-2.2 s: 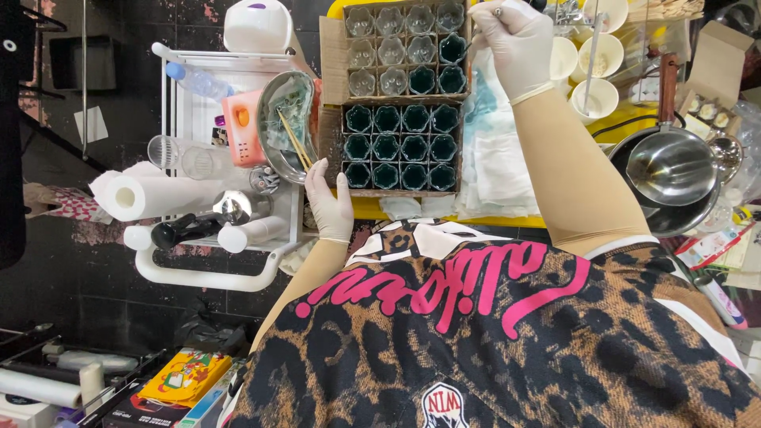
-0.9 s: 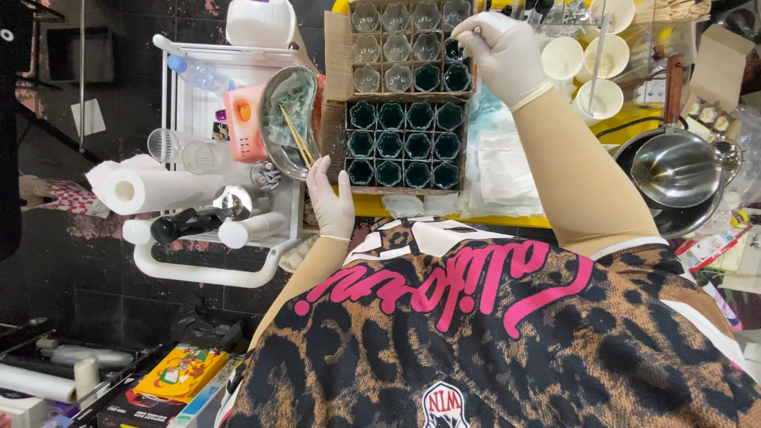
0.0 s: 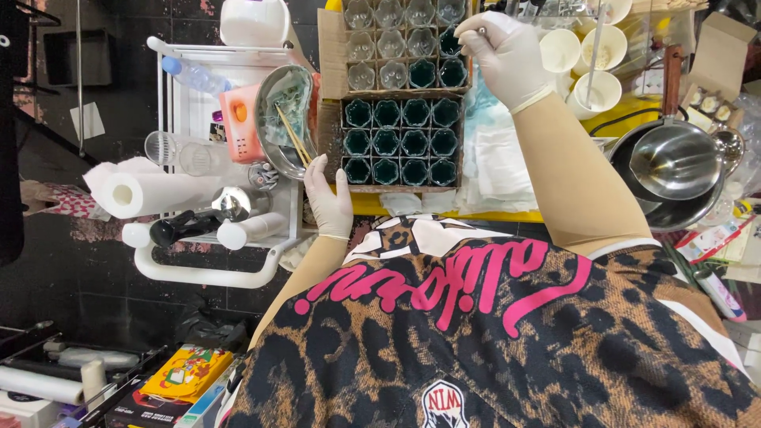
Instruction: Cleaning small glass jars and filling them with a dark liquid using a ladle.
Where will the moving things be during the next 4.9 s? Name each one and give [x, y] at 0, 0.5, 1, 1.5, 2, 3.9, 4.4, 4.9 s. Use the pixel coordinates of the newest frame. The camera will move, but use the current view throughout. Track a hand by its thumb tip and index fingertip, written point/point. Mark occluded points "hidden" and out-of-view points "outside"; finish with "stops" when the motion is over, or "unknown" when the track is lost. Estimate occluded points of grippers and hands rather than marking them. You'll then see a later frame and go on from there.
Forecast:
small metal ladle: [468, 38] [463, 21] [453, 11] outside [440, 4] hidden [481, 2] hidden
right hand: [465, 32]/[460, 33] [455, 9]/[452, 12] outside outside outside unknown

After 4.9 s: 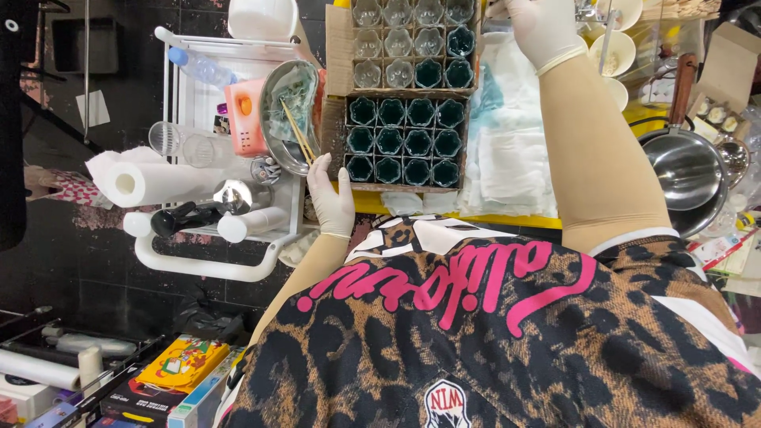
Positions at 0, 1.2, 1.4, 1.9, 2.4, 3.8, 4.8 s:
small metal ladle: hidden hidden [496, 17] [495, 22] [498, 30] [473, 30] [477, 30]

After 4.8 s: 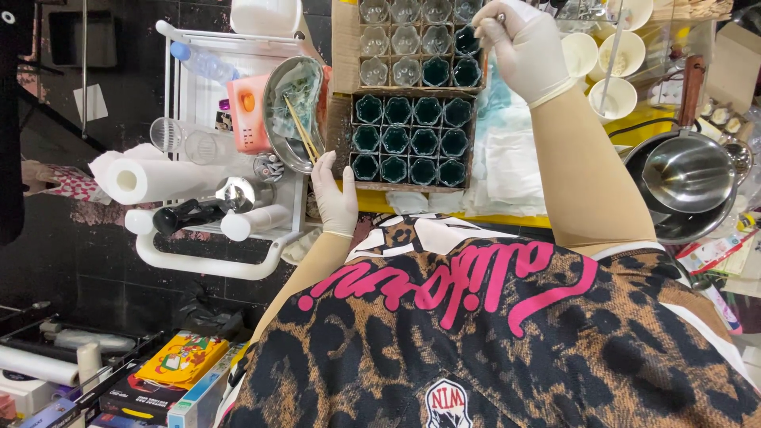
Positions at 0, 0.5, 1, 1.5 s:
small metal ladle: [485, 29] [496, 24] [490, 24] [481, 10]
right hand: [488, 18]/[480, 26] [505, 8]/[495, 16] [492, 10]/[485, 16] outside/[480, 6]

